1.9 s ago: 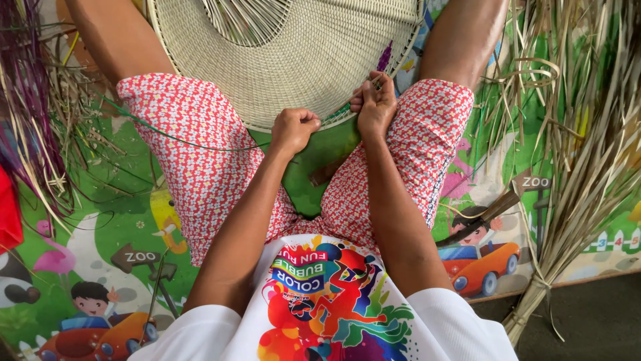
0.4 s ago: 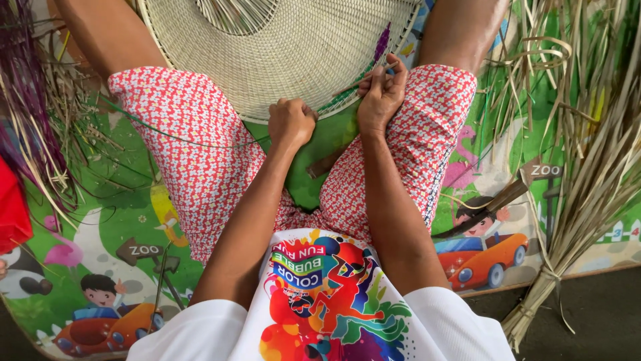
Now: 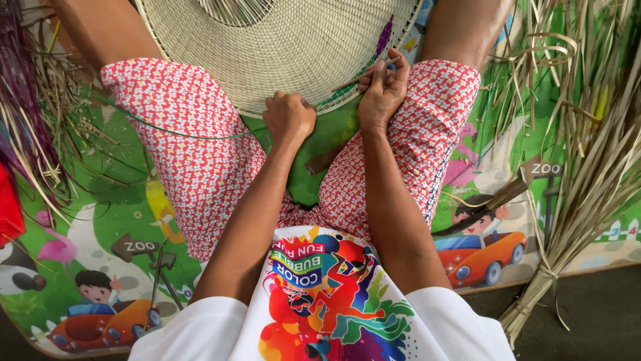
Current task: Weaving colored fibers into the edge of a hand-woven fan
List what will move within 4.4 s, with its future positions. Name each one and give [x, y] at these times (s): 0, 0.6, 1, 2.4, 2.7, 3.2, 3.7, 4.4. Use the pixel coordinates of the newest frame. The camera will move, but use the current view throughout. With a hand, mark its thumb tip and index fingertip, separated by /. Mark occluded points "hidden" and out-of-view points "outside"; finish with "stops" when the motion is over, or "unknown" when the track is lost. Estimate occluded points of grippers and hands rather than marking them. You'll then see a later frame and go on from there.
green fiber strip: [210, 138] [212, 138] [210, 139] [215, 145] [206, 145] [208, 147] [211, 150] [216, 151]
thin weaving needle: [356, 81] [359, 80] [365, 77] [382, 86] [364, 70] [356, 75] [358, 72] [372, 57]
left hand: [303, 108]/[305, 106] [315, 104]/[312, 104] [310, 108]/[309, 104] [347, 88]/[348, 85] [316, 102]/[314, 104] [316, 99]/[308, 109] [320, 102]/[311, 111] [319, 106]/[311, 114]
right hand: [383, 62]/[389, 52] [383, 63]/[387, 53] [391, 64]/[398, 52] [398, 78]/[396, 72] [386, 54]/[383, 48] [375, 48]/[371, 44] [370, 45]/[370, 36] [370, 53]/[382, 42]

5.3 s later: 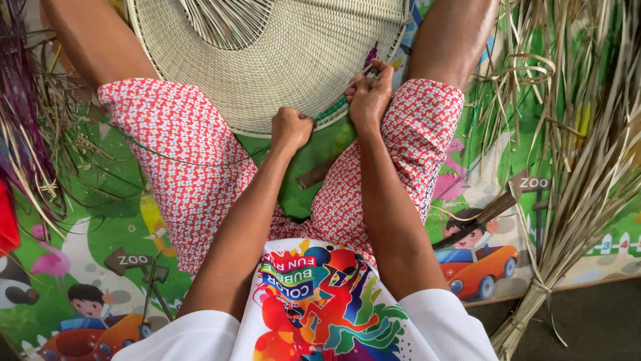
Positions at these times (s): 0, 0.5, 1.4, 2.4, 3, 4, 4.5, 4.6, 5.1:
green fiber strip: [210, 165] [212, 163] [215, 163] [217, 164] [223, 160] [221, 160] [221, 159] [224, 161] [252, 154]
thin weaving needle: [363, 74] [361, 82] [362, 75] [364, 77] [366, 76] [364, 74] [360, 88] [381, 71] [356, 92]
left hand: [309, 125]/[300, 131] [313, 120]/[306, 126] [309, 122]/[296, 132] [311, 119]/[299, 128] [322, 113]/[314, 118] [322, 159]/[310, 124] [318, 168]/[308, 133] stops
right hand: [361, 74]/[370, 65] [374, 71]/[385, 59] [362, 72]/[371, 63] [364, 75]/[373, 67] [368, 82]/[371, 64] [349, 84]/[354, 87] [343, 93]/[349, 95] [356, 82]/[361, 84] [339, 95]/[348, 94]

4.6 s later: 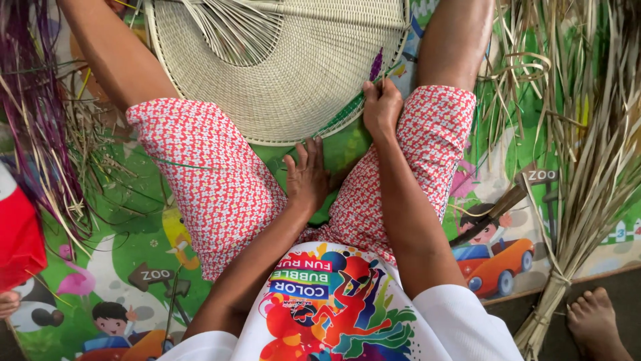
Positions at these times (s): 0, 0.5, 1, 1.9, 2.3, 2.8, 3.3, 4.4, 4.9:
green fiber strip: [240, 168] [265, 161] [282, 153] [309, 142] [335, 123] [364, 94] [382, 77] [409, 57] [410, 53]
thin weaving needle: [384, 76] [361, 97] [367, 85] [373, 83] [376, 83] [373, 87] hidden [362, 97] [355, 99]
right hand: [360, 87]/[365, 90] [345, 101]/[353, 100] [350, 98]/[354, 88] [353, 96]/[356, 100] [356, 92]/[360, 97] [349, 94]/[357, 98] [346, 101]/[356, 104] [344, 103]/[352, 107] [345, 105]/[351, 105]

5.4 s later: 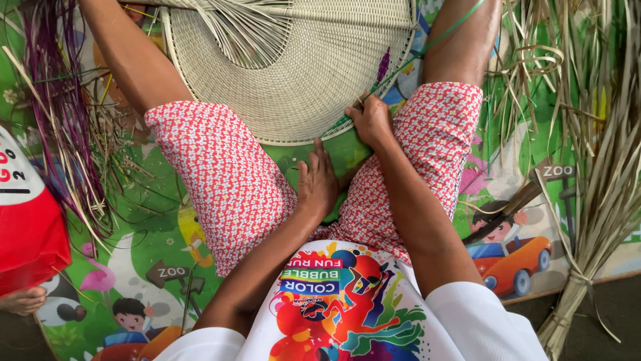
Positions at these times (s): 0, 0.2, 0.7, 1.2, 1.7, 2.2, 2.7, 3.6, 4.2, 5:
green fiber strip: [419, 53] [421, 53] [420, 52] [419, 51] [419, 52] [434, 60] [434, 60] [434, 60] [437, 58] [469, 48]
short brown wooden block: [347, 178] [347, 178] [347, 178] [347, 178] [347, 178] [359, 163] [330, 147] [324, 152] stops
left hand: [341, 178]/[325, 152] [343, 179]/[325, 153] [342, 178]/[326, 153] [344, 178]/[326, 153] [344, 179]/[327, 154] [343, 180]/[337, 174] [326, 169]/[314, 162] [325, 145]/[322, 146] [332, 123]/[328, 128] [323, 119]/[322, 123]
right hand: [347, 110]/[355, 107] [349, 108]/[355, 108] [353, 108]/[360, 106] [354, 105]/[361, 103] [354, 105]/[361, 102] [373, 93]/[394, 96] [374, 102]/[377, 104] [364, 121]/[365, 126] [376, 88]/[378, 87] [416, 145]/[420, 152]

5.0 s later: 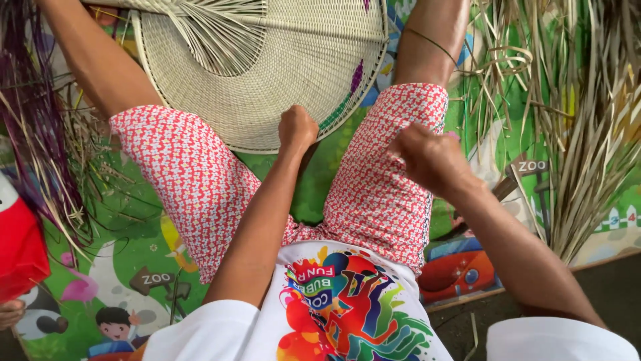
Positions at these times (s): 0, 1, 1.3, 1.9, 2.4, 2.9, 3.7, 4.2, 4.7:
green fiber strip: [441, 48] [335, 139] [323, 78] [325, 83] [307, 55] [285, 50] [269, 151] [120, 110] [229, 93]
short brown wooden block: [309, 155] [309, 155] [309, 155] [309, 155] [315, 147] [335, 184] stops
thin weaving needle: hidden hidden hidden [441, 193] [389, 173] [363, 155] hidden hidden hidden
left hand: [305, 119]/[304, 123] [266, 176]/[252, 183] unknown
right hand: [394, 144]/[398, 151] [430, 157]/[439, 161] [501, 134]/[509, 145] [484, 139]/[479, 139] [401, 143]/[392, 142] [366, 132]/[361, 134] [314, 151]/[317, 153] [283, 142]/[279, 133] [336, 110]/[342, 118]

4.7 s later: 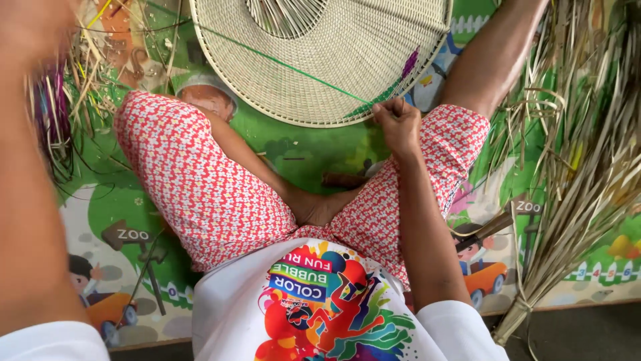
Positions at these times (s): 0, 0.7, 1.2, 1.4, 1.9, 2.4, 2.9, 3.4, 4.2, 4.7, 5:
green fiber strip: [270, 58] [236, 63] [236, 78] [236, 79] [237, 82] [236, 81] [237, 89] [238, 89] [245, 97] [248, 111] [252, 120]
thin weaving needle: hidden hidden [377, 115] [381, 112] [380, 109] [371, 106] [366, 107] [367, 108] [371, 110] stops
left hand: [52, 32]/[53, 38] [322, 127]/[321, 123] [309, 127]/[308, 128] [309, 126]/[306, 125] [308, 127]/[305, 126] [309, 127]/[306, 126] [315, 123]/[311, 125] [318, 116]/[312, 115] [312, 121]/[309, 121] [314, 125]/[308, 124] [317, 124]/[310, 125]
right hand: [374, 105]/[378, 114] [383, 96]/[372, 107] [397, 99]/[392, 105] [391, 102]/[393, 103] [394, 97]/[398, 97] [375, 97]/[381, 96] [368, 99]/[374, 97] [369, 98]/[374, 96] [384, 97]/[386, 98] stops

